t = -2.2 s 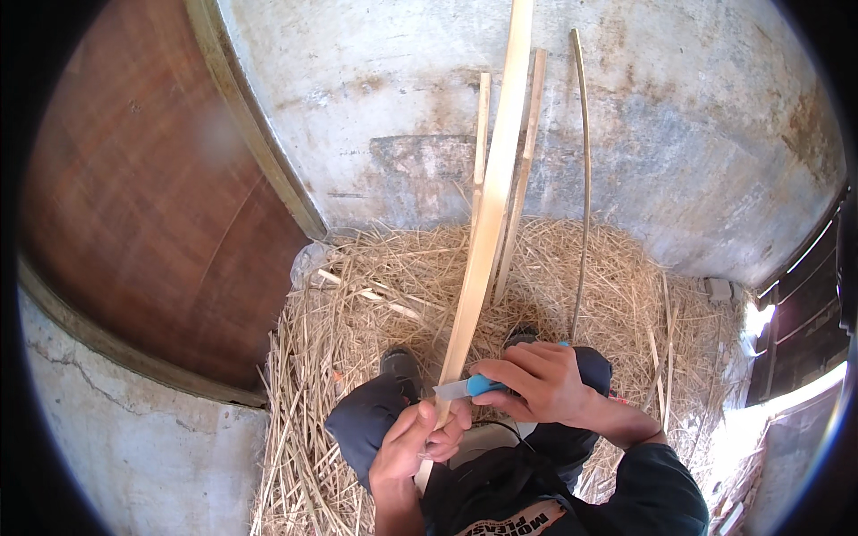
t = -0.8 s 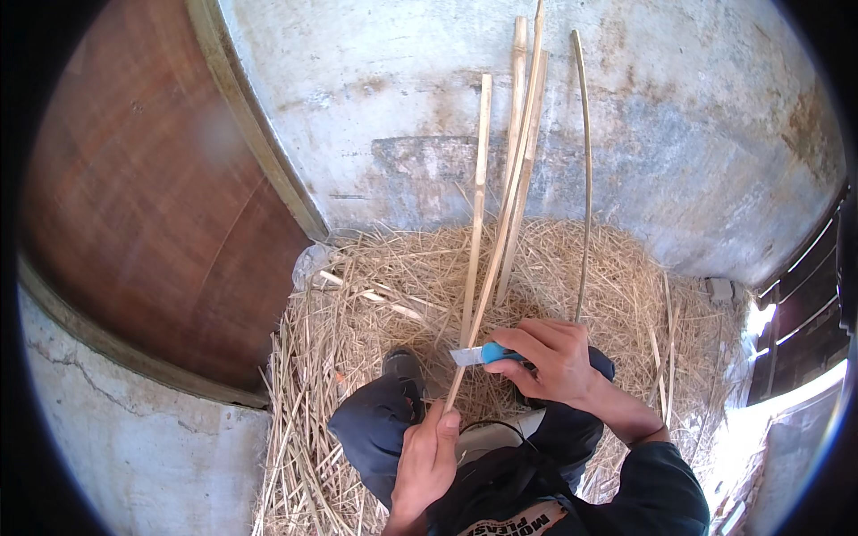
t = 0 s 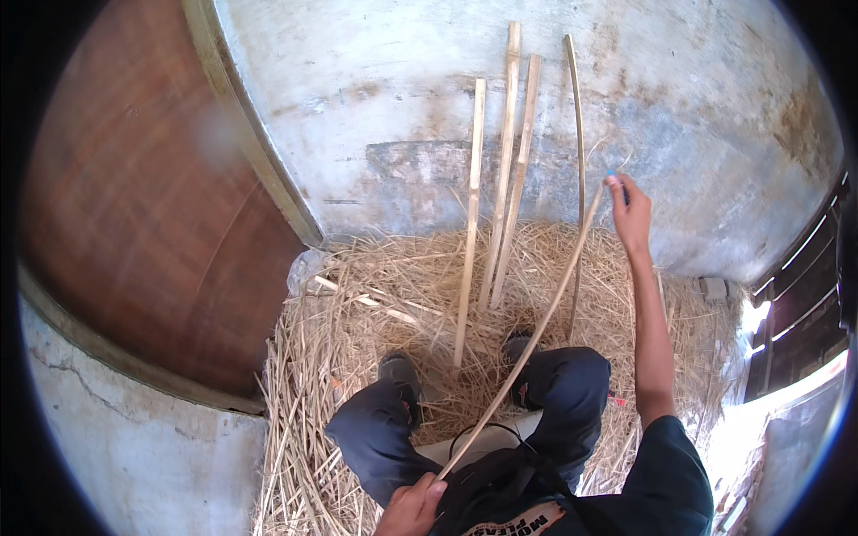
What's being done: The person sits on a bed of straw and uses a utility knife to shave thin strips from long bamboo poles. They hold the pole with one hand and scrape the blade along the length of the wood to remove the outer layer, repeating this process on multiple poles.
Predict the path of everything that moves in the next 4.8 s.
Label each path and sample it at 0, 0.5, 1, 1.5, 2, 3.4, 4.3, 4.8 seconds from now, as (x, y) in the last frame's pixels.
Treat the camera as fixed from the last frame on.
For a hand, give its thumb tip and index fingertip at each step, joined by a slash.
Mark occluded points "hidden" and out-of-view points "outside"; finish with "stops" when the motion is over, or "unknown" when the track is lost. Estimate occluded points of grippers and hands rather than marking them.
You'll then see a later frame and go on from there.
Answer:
blue utility knife: (614, 182) (605, 224) (566, 260) (565, 276) (491, 376) (531, 264) (556, 194) (549, 192)
long flat bamboo strip: (536, 335) (466, 299) (503, 295) (505, 269) (508, 248) (492, 297) (485, 313) (492, 309)
left hand: (440, 483)/(441, 479) (403, 452)/(420, 483) (424, 447)/(447, 480) (459, 419)/(485, 430) (470, 402)/(471, 396) (458, 428)/(441, 433) (426, 440)/(431, 450) (425, 441)/(432, 465)
right hand: (610, 178)/(606, 181) (585, 217)/(572, 229) (520, 274)/(507, 271) (509, 294)/(506, 275) (486, 392)/(491, 360) (522, 273)/(528, 260) (550, 197)/(550, 194) (551, 196)/(541, 206)

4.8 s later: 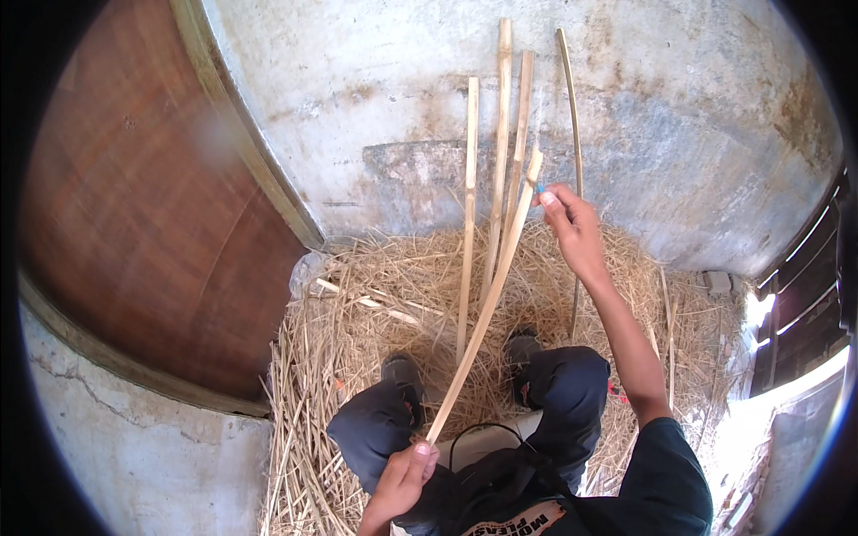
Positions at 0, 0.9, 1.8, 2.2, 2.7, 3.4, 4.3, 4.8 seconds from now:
blue utility knife: (542, 190) (470, 380) (569, 214) (512, 309) (472, 379) (584, 187) (547, 242) (556, 243)
long flat bamboo strip: (488, 311) (488, 261) (507, 314) (493, 299) (483, 270) (521, 358) (468, 312) (494, 300)
left hand: (422, 443)/(430, 467) (447, 405)/(441, 408) (451, 446)/(441, 454) (438, 426)/(447, 450) (439, 411)/(452, 438) (448, 475)/(450, 492) (419, 438)/(439, 476) (435, 427)/(468, 423)
right hand: (544, 195)/(535, 206) (466, 395)/(475, 368) (563, 218)/(564, 217) (507, 317)/(514, 299) (471, 389)/(480, 364) (576, 190)/(576, 192) (506, 264)/(498, 245) (505, 271)/(507, 255)

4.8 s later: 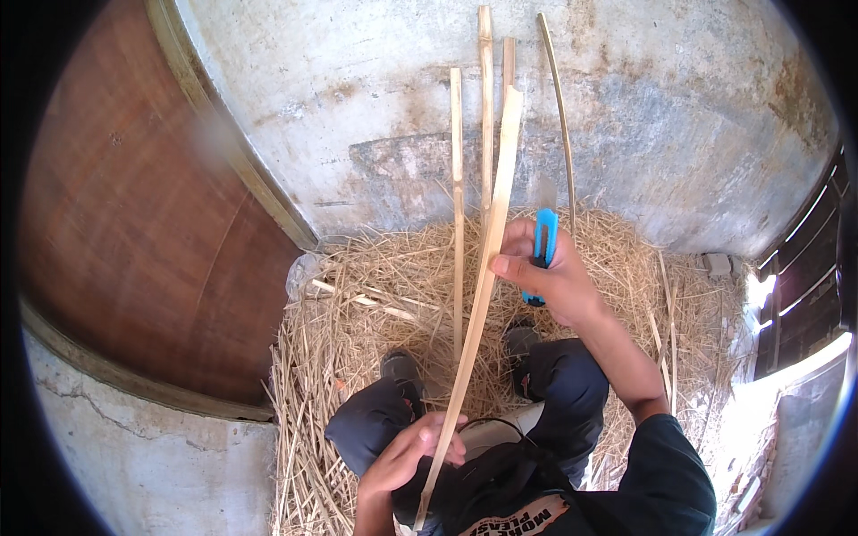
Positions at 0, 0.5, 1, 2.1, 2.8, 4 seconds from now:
blue utility knife: (544, 234) (533, 271) (474, 371) (541, 225) hidden (458, 382)
long flat bamboo strip: (483, 295) (478, 289) (484, 263) (480, 321) (443, 333) (468, 263)
left hand: (429, 426)/(464, 420) (442, 408)/(456, 396) (444, 407)/(437, 385) (439, 441)/(437, 427) (412, 457)/(419, 445) (439, 409)/(433, 393)
right hand: (491, 266)/(494, 249) (517, 286)/(513, 271) (473, 388)/(477, 354) (534, 236)/(539, 223) (625, 160)/(612, 165) (462, 390)/(470, 363)

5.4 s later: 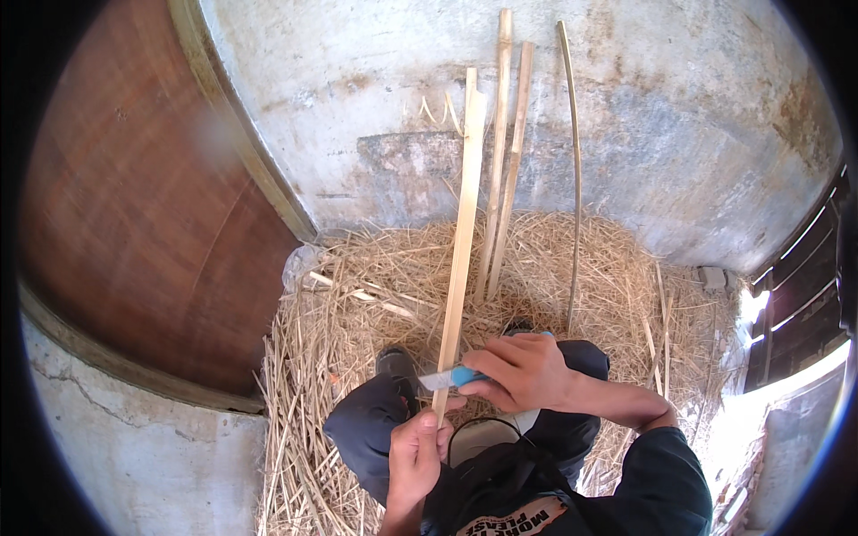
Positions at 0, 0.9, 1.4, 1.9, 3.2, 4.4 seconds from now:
blue utility knife: (461, 375) (533, 203) (551, 202) (471, 379) (570, 226) (562, 223)
long flat bamboo strip: (459, 275) (487, 326) (446, 315) (479, 267) (426, 316) (408, 313)
left hand: (426, 413)/(456, 410) (454, 448)/(470, 446) (421, 433)/(442, 428) (448, 411)/(442, 393) (407, 434)/(395, 418) (380, 432)/(382, 420)
right hand: (462, 389)/(474, 363) (529, 218)/(533, 214) (551, 211)/(546, 218) (471, 394)/(478, 364) (541, 229)/(536, 221) (548, 242)/(541, 217)

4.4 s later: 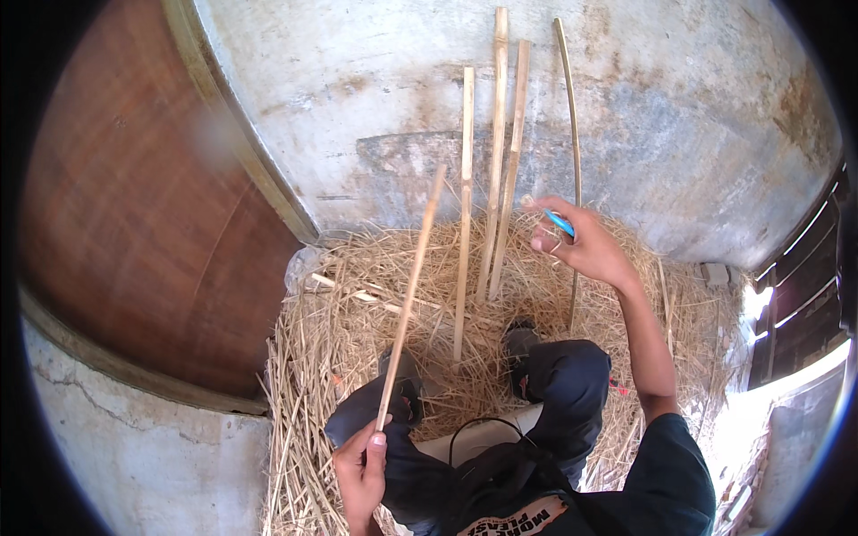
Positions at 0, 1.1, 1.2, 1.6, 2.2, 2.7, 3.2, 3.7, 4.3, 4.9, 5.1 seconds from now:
blue utility knife: (558, 221) (544, 272) (553, 261) (552, 244) (508, 351) (535, 293) (510, 338) (477, 380) (487, 339) (572, 174) (562, 204)
long flat bamboo strip: (405, 315) (492, 305) (500, 297) (481, 290) (483, 250) (503, 289) (501, 258) (491, 246) (481, 259) (493, 303) (481, 290)
left hand: (379, 434)/(382, 422) (454, 395)/(474, 390) (459, 407)/(456, 385) (452, 420)/(437, 400) (469, 411)/(447, 371) (460, 406)/(432, 375) (462, 400)/(450, 399) (464, 396)/(449, 401) (453, 409)/(440, 415) (444, 457)/(435, 449) (439, 441)/(431, 450)
right hand: (544, 241)/(537, 216) (497, 295)/(483, 286) (505, 279)/(493, 272) (534, 259)/(533, 238) (481, 372)/(475, 337) (497, 306)/(479, 302) (498, 351)/(501, 324) (474, 398)/(480, 367) (488, 346)/(495, 324) (569, 176)/(564, 178) (561, 214)/(554, 217)

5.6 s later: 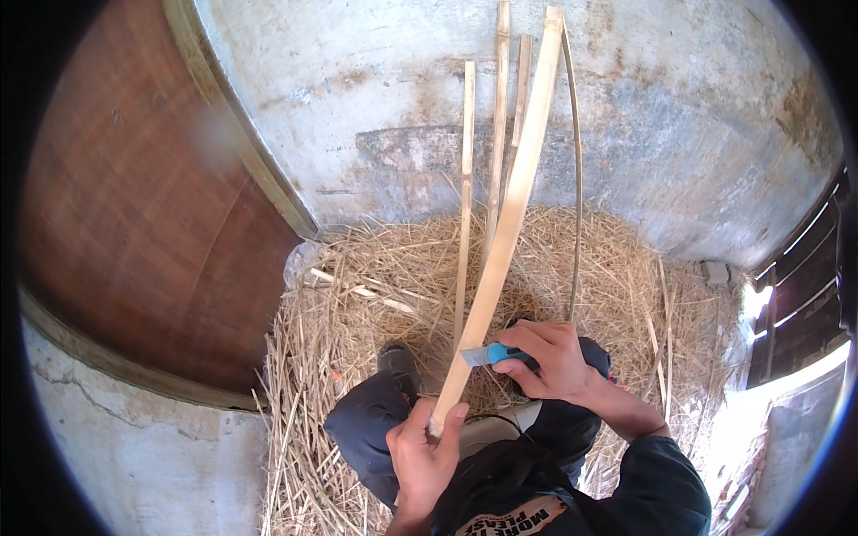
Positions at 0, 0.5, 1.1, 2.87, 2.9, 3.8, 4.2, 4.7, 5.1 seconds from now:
blue utility knife: (497, 352) (495, 360) (579, 234) (612, 321) (611, 323) (583, 307) (521, 212) (532, 172) (526, 177)
long flat bamboo strip: (501, 255) (502, 261) (522, 283) (293, 230) (286, 239) (316, 453) stops
left hand: (460, 405)/(447, 414) (463, 416)/(456, 426) (454, 450)/(453, 454) (275, 404)/(273, 405) (276, 408)/(274, 409) (346, 493)/(338, 494) (320, 354)/(311, 342) (475, 364)/(467, 332) (456, 356)/(444, 335)
right hand: (491, 370)/(501, 341) (490, 377)/(498, 345) (577, 246)/(578, 244) (603, 319)/(603, 315) (602, 320)/(602, 315) (569, 306)/(570, 304) (511, 219)/(512, 223) (519, 170)/(525, 167) (506, 178)/(515, 174)

